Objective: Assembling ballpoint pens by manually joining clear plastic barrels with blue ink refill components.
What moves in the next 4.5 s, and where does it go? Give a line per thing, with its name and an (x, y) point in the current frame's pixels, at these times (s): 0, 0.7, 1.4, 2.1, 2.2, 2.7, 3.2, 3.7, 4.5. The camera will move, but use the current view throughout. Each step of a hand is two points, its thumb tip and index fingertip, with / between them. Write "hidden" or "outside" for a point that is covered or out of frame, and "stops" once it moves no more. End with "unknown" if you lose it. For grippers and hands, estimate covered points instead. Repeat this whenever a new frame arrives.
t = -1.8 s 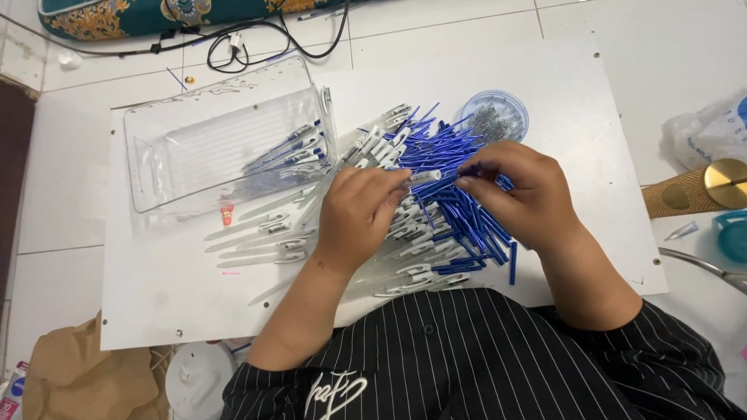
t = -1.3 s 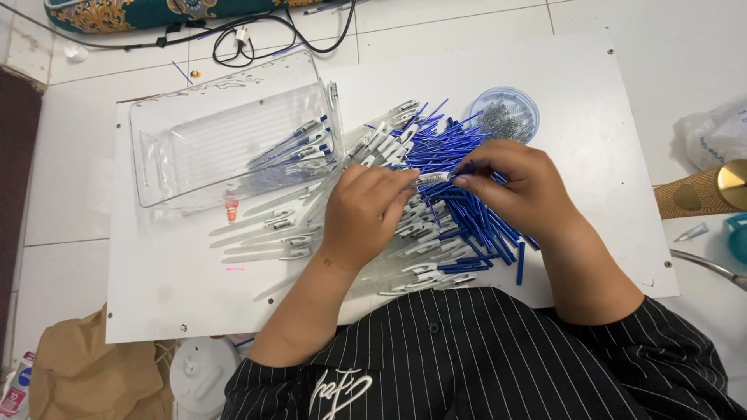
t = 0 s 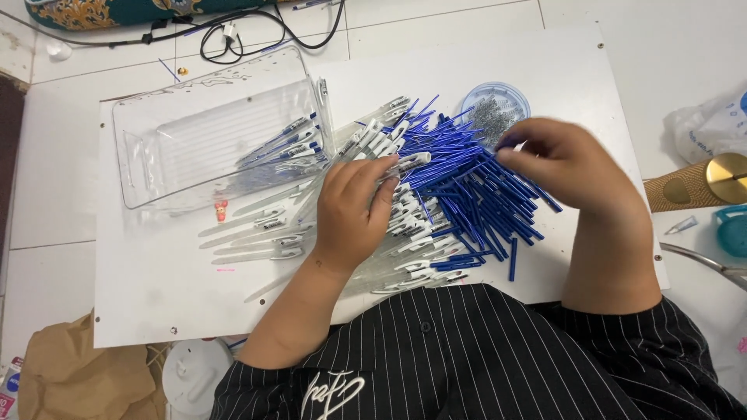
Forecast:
clear pen barrel with white clip: (405, 165) (417, 172) (417, 172) (424, 178) (424, 177) (425, 177) (424, 179) stops
dark blue pen tube: hidden hidden hidden (468, 164) (465, 168) (470, 168) (476, 163) (468, 166) (457, 174)
left hand: (394, 181)/(396, 159) (403, 187)/(406, 164) (402, 186)/(407, 165) (407, 188)/(415, 169) (408, 188)/(416, 169) (407, 188)/(415, 170) (409, 190)/(415, 171) (409, 191)/(415, 176) (402, 194)/(408, 178)
right hand: (503, 158)/(497, 147) (566, 115)/(570, 108) (527, 174)/(530, 165) (477, 159)/(470, 151) (470, 165)/(464, 158) (464, 174)/(461, 158) (484, 164)/(486, 156) (464, 169)/(464, 161) (466, 169)/(451, 169)

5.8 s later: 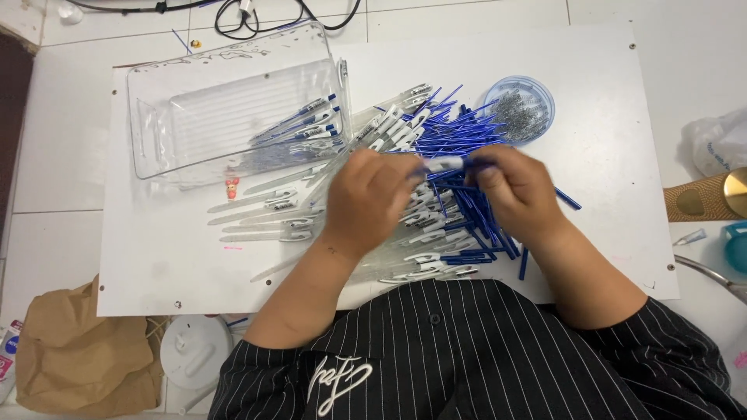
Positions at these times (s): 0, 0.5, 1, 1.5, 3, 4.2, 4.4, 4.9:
clear pen barrel with white clip: hidden hidden hidden hidden (425, 170) (397, 150) (399, 151) (419, 166)
left hand: (410, 171)/(412, 165) (290, 125)/(301, 128) (377, 150)/(371, 139) (364, 158)/(363, 155) (412, 173)/(424, 162) (383, 153)/(396, 149) (384, 154)/(399, 150) (407, 168)/(414, 159)
right hand: (480, 161)/(465, 162) (541, 102)/(530, 128) (571, 92)/(573, 102) (535, 114)/(536, 102) (474, 166)/(465, 154) (502, 148)/(502, 131) (505, 140)/(504, 126) (595, 107)/(583, 110)

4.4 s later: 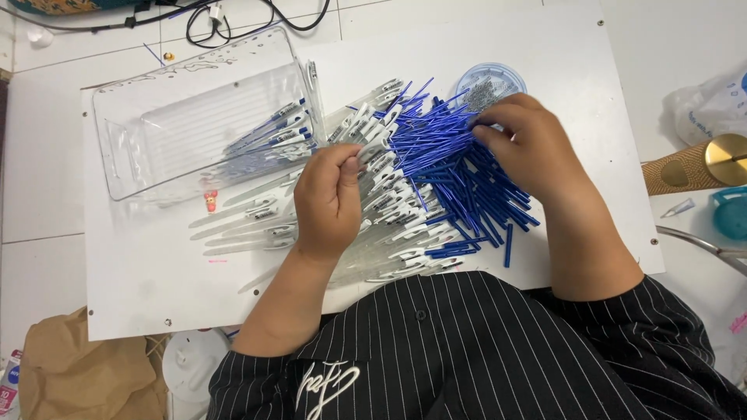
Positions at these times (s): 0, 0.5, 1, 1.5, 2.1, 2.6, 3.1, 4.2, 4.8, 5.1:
clear pen barrel with white clip: (366, 153) (390, 165) (398, 169) (402, 171) (392, 158) (399, 165) (415, 174) stops
thin blue ink refill: hidden (508, 121) (501, 127) (481, 135) hidden hidden hidden hidden hidden hidden
dark blue pen tube: hidden hidden hidden hidden hidden (471, 145) (473, 144) (449, 156) (440, 163) (445, 164)
left hand: (351, 157)/(366, 151) (378, 168)/(384, 159) (387, 171)/(393, 161) (389, 172)/(397, 162) (386, 168)/(389, 153) (395, 176)/(401, 159) (406, 183)/(412, 166) (395, 183)/(402, 161) (398, 184)/(400, 148) (400, 186)/(402, 150)
right hand: (478, 132)/(476, 117) (559, 93)/(548, 96) (548, 105)/(537, 106) (516, 113)/(511, 115) (515, 152)/(515, 136) (482, 154)/(459, 115) (470, 146)/(479, 134) (457, 152)/(450, 147) (449, 155)/(429, 158) (450, 163)/(442, 161)

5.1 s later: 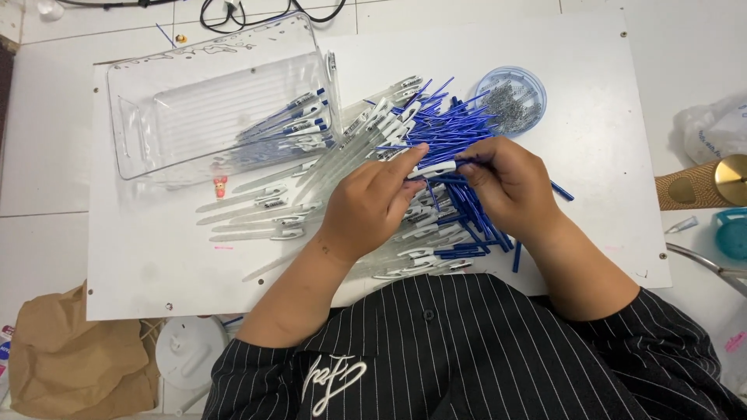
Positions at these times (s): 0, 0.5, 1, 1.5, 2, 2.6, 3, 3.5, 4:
left hand: (417, 183)/(423, 146) (409, 174)/(420, 149) (274, 123)/(284, 104) (358, 140)/(355, 118) (369, 135)/(365, 127) (411, 164)/(418, 147) (406, 162)/(407, 144) (406, 166)/(408, 148) (418, 170)/(425, 148)
right hand: (469, 162)/(461, 160) (471, 153)/(456, 157) (525, 99)/(514, 101) (547, 95)/(543, 89) (515, 108)/(515, 101) (483, 128)/(476, 124) (534, 91)/(533, 87) (528, 106)/(522, 89) (461, 155)/(457, 150)

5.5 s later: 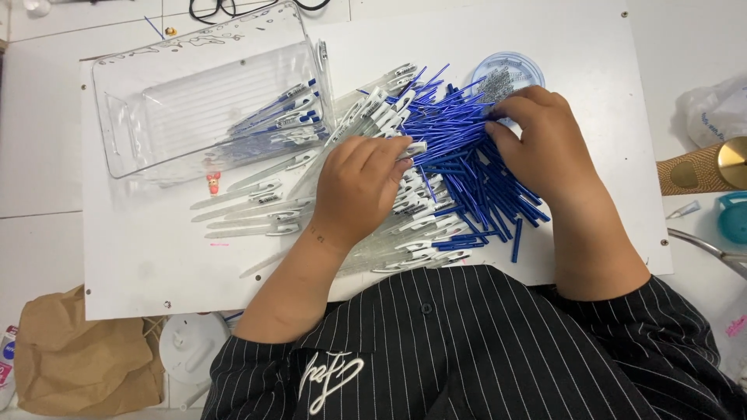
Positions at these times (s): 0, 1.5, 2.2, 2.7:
dark blue pen tube: hidden hidden (503, 107) (470, 136)
right hand: (495, 127)/(492, 112) (517, 141)/(518, 129) (526, 112)/(528, 93) (491, 140)/(494, 125)

